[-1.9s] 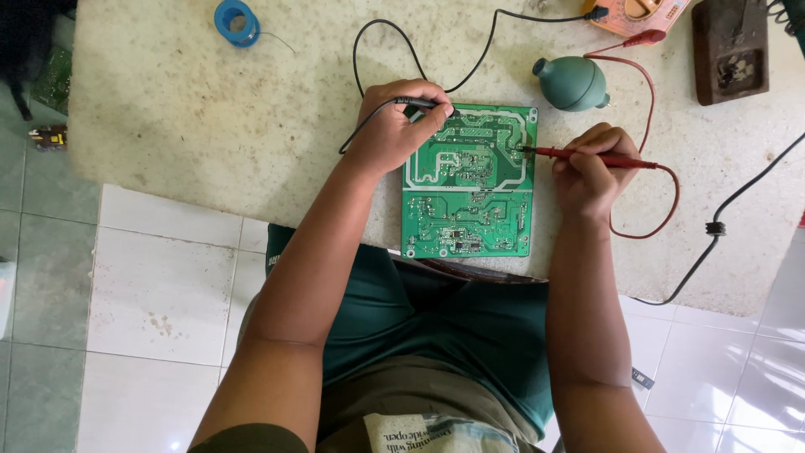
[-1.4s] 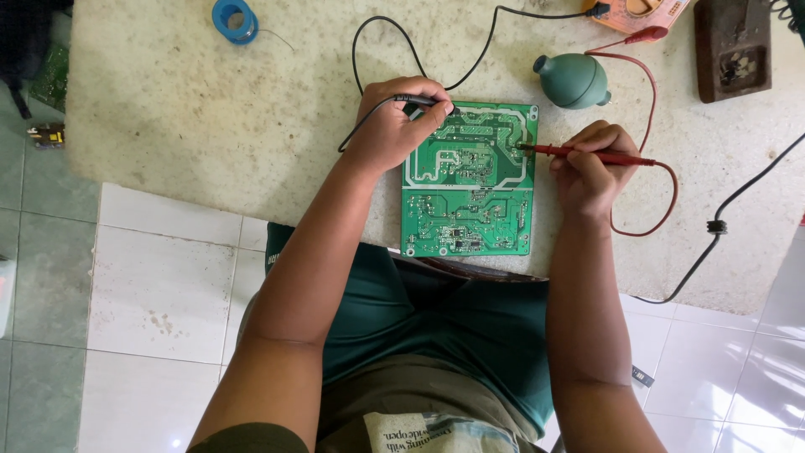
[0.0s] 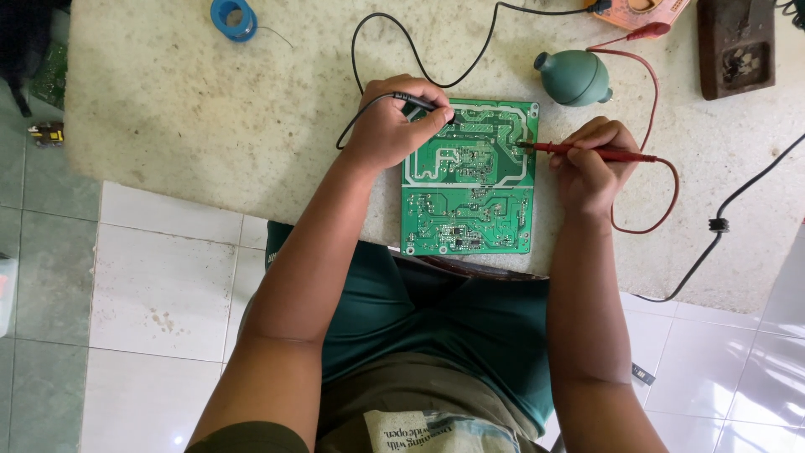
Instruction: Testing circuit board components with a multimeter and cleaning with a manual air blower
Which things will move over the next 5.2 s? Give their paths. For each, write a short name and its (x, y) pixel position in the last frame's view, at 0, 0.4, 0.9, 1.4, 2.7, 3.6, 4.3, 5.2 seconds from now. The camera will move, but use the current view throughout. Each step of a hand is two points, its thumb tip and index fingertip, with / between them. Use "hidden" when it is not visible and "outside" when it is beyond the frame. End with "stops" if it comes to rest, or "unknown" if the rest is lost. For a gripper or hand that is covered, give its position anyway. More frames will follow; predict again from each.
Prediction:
red multimeter probe: (587, 152) (587, 152) (588, 151) (588, 152) (573, 150) stops
right hand: (571, 156)/(582, 156) (571, 155)/(581, 155) (571, 155)/(583, 155) (572, 157)/(582, 155) (552, 150)/(565, 150) stops

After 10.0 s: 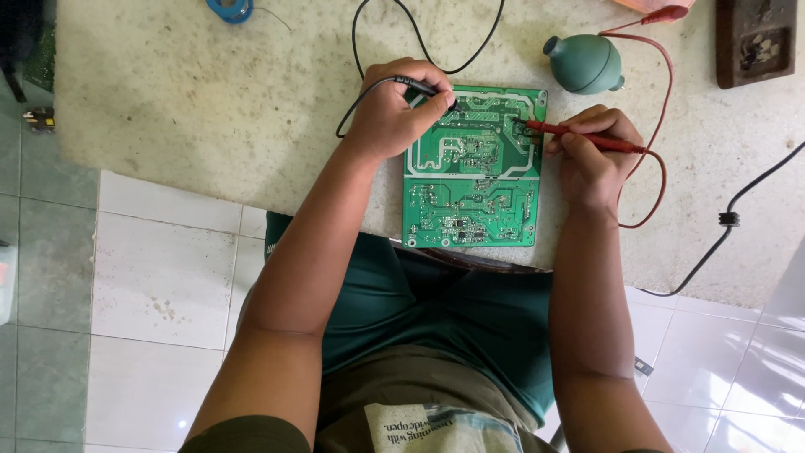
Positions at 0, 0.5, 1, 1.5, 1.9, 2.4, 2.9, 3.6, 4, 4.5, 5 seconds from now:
black multimeter probe: (424, 88) (424, 88) (425, 88) (426, 91) (427, 92) (427, 91) (427, 90) (428, 91) (420, 89) (408, 85) (408, 86)
red multimeter probe: (582, 137) (582, 136) (582, 137) (582, 136) (582, 136) (586, 136) (571, 134) stops
left hand: (453, 94)/(451, 97) (453, 95)/(450, 97) (455, 93)/(451, 95) (454, 97)/(451, 98) (455, 99)/(453, 97) (456, 99)/(454, 97) (456, 99)/(454, 97) (456, 98)/(453, 98) (449, 96)/(446, 97) (436, 99)/(432, 101) (435, 99)/(432, 102)

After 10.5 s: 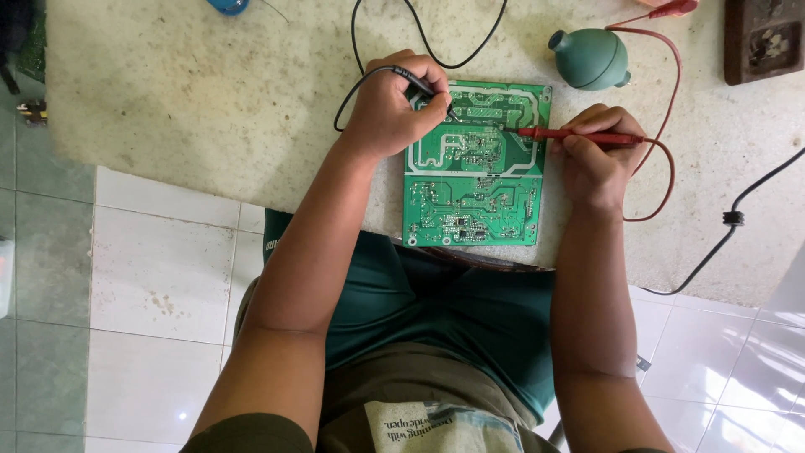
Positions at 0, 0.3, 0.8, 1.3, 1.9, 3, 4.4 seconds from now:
black multimeter probe: (420, 84) (420, 83) (419, 83) (420, 84) (420, 84) (398, 82) (380, 72)
red multimeter probe: (576, 135) (572, 136) (574, 136) (575, 136) (574, 134) (574, 134) (637, 167)
left hand: (446, 98)/(442, 101) (445, 97)/(443, 101) (445, 97)/(443, 101) (446, 97)/(444, 101) (446, 98)/(444, 101) (421, 78)/(422, 85) (392, 78)/(392, 87)
right hand: (567, 139)/(579, 136) (562, 141)/(576, 136) (564, 141)/(578, 138) (564, 140)/(578, 137) (564, 139)/(578, 136) (565, 139)/(578, 136) (634, 170)/(636, 168)

